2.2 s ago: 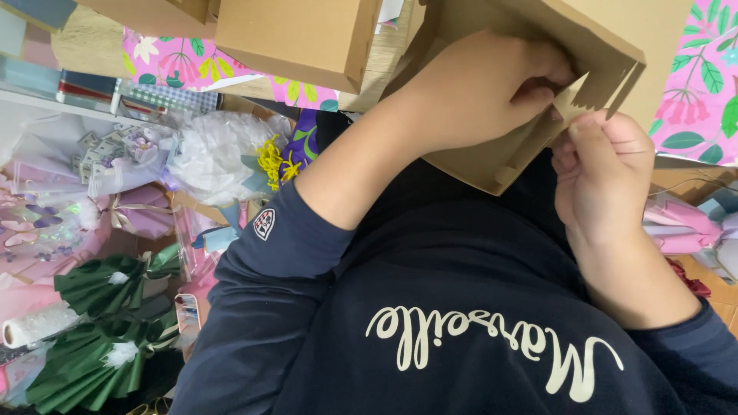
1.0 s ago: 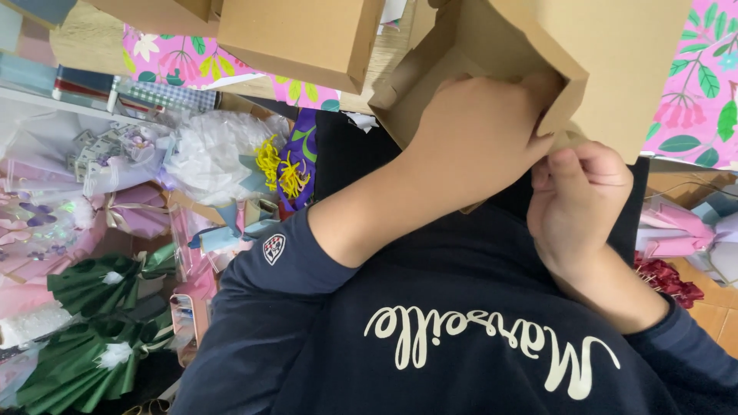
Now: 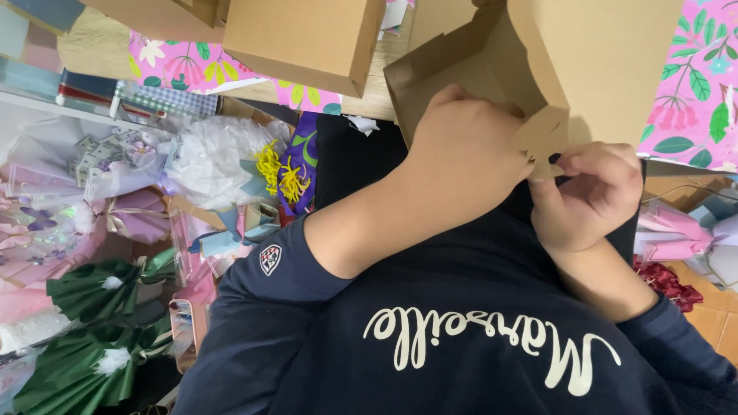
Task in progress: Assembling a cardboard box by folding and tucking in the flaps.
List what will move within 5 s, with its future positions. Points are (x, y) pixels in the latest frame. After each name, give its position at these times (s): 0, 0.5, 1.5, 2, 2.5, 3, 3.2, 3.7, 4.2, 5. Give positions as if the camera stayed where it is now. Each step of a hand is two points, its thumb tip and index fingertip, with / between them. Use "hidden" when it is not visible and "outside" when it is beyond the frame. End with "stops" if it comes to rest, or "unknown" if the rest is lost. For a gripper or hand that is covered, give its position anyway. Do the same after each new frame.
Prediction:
brown cardboard box with scalloped lid: (479, 81) (467, 83) (468, 81) (479, 76) (495, 69) (501, 63) (485, 70) (535, 68) (572, 73) (575, 74)
left hand: (508, 150)/(501, 162) (508, 151)/(487, 159) (524, 160)/(504, 172) (509, 181)/(521, 159) (515, 169)/(515, 161) (516, 166)/(521, 165) (519, 160)/(511, 161) (515, 159)/(513, 157) (487, 105)/(477, 79) (491, 95)/(466, 44)
right hand: (534, 167)/(574, 166) (527, 153)/(524, 164) (565, 158)/(546, 167) (541, 149)/(550, 160) (560, 153)/(564, 163) (547, 155)/(566, 137) (546, 149)/(560, 154) (553, 151)/(585, 143) (670, 101)/(665, 104) outside

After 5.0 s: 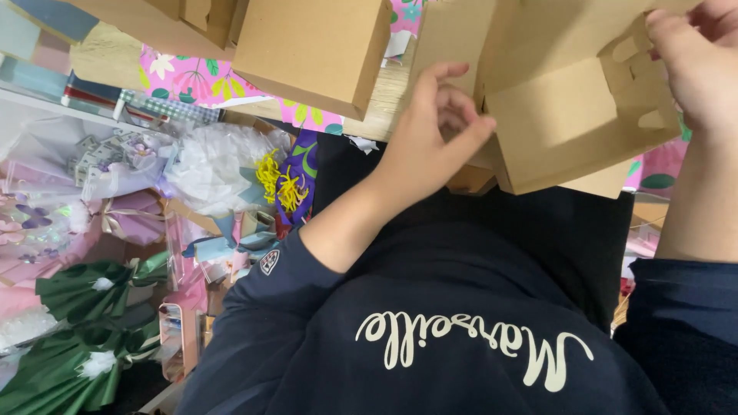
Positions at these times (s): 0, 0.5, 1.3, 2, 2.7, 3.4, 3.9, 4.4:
brown cardboard box with scalloped lid: (571, 104) (577, 94) (599, 79) (600, 86) (592, 79) (618, 91) (592, 105) (573, 90)
left hand: (489, 125)/(467, 74) (499, 98)/(496, 62) (487, 86)/(477, 108) (503, 115)/(502, 94) (482, 91)/(471, 66) (536, 192)/(500, 185) (513, 143)/(511, 150) (490, 93)/(472, 91)
right hand: (662, 18)/(663, 26) (567, 152)/(569, 135) (536, 131)/(528, 125) (550, 121)/(544, 122) (568, 155)/(562, 140) (597, 171)/(594, 164) (582, 170)/(563, 175) (588, 161)/(558, 162)

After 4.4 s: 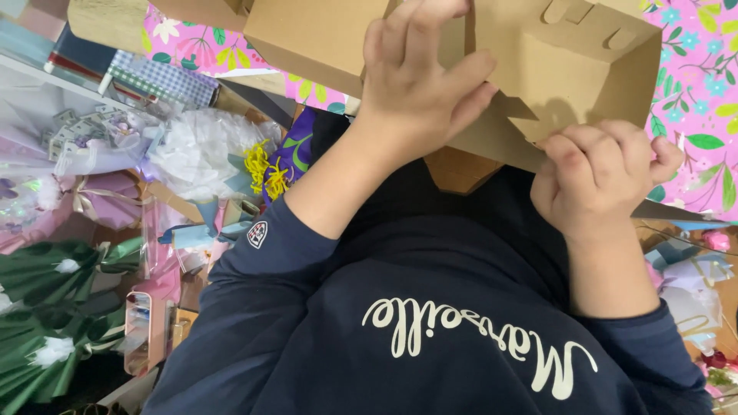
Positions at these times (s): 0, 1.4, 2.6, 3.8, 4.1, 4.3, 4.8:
brown cardboard box with scalloped lid: (565, 75) (533, 54) (516, 89) (524, 90) (528, 84) stops
left hand: (490, 73)/(474, 68) (514, 148)/(497, 131) (539, 121)/(524, 136) (536, 127)/(538, 137) (536, 118)/(539, 126) (536, 118)/(540, 125) (537, 129)/(538, 135)
right hand: (574, 146)/(546, 147) (539, 112)/(560, 118) (573, 118)/(567, 113) (560, 117)/(570, 127) (555, 119)/(568, 130) (561, 116)/(570, 129) (566, 121)/(572, 136)

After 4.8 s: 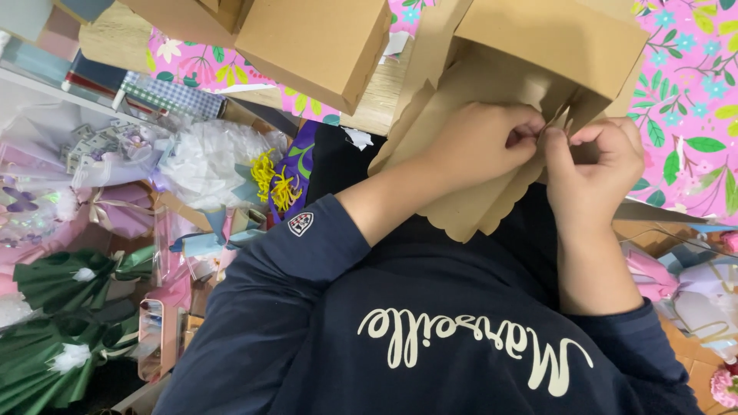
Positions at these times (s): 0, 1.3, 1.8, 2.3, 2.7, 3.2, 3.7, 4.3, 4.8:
brown cardboard box with scalloped lid: (525, 92) (519, 91) (508, 89) (492, 95) (499, 108) (510, 111) (518, 122) (515, 115) (518, 110)
left hand: (531, 139)/(534, 145) (537, 138)/(542, 132) (529, 147)/(536, 133) (508, 164)/(511, 156) (492, 170)/(496, 168) (494, 179)/(500, 176) (516, 191)/(509, 184) (506, 194)/(524, 183) (519, 180)/(526, 178)
right hand: (563, 130)/(569, 145) (546, 132)/(558, 141) (560, 144)/(552, 140) (526, 177)/(532, 169) (510, 189)/(512, 191) (507, 194)/(512, 198) (533, 202)/(531, 203) (538, 186)/(541, 201) (547, 178)/(548, 197)

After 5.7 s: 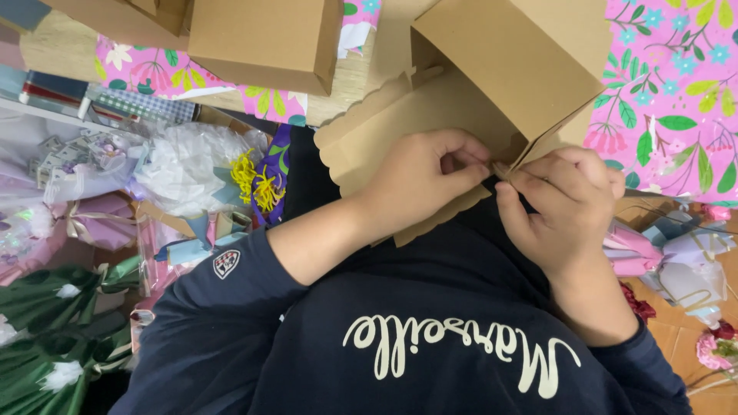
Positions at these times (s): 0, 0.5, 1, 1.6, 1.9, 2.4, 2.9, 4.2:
brown cardboard box with scalloped lid: (484, 98) (481, 99) (477, 93) (469, 92) (465, 96) (483, 118) (526, 111) (529, 55)
left hand: (485, 171)/(490, 163) (485, 176)/(497, 160) (488, 174)/(503, 161) (486, 172)/(479, 166) (483, 165)/(465, 173) (488, 206)/(477, 202) (357, 172)/(372, 133) (519, 64)/(552, 69)
right hand: (504, 174)/(506, 187) (499, 174)/(514, 180) (500, 168)/(504, 173) (491, 166)/(519, 174) (483, 160)/(502, 179) (505, 192)/(502, 181) (575, 175)/(557, 153) (573, 125)/(574, 129)

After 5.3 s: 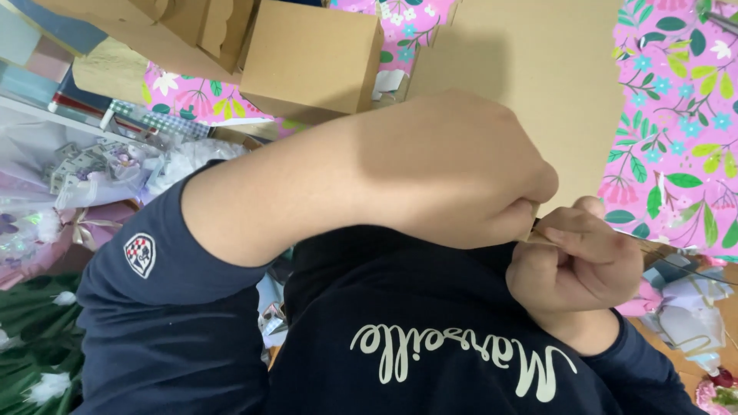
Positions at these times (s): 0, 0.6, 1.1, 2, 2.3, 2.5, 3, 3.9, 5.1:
brown cardboard box with scalloped lid: (525, 234) (451, 239) (447, 240) (474, 253) (604, 126) (563, 109) (523, 111) (515, 102) (530, 102)
left hand: (514, 201)/(467, 204) (499, 206)/(460, 201) (510, 210)/(469, 209) (548, 238)/(513, 227) (555, 194)/(554, 191) (521, 184)/(519, 187) (447, 191)/(462, 186) (457, 188)/(454, 179) (478, 192)/(480, 184)
right hand: (560, 235)/(557, 239) (561, 213)/(559, 227) (542, 209)/(540, 221) (633, 225)/(588, 207) (643, 204)/(616, 175) (579, 196)/(559, 182) (487, 193)/(475, 191) (466, 199)/(473, 172) (480, 201)/(488, 193)

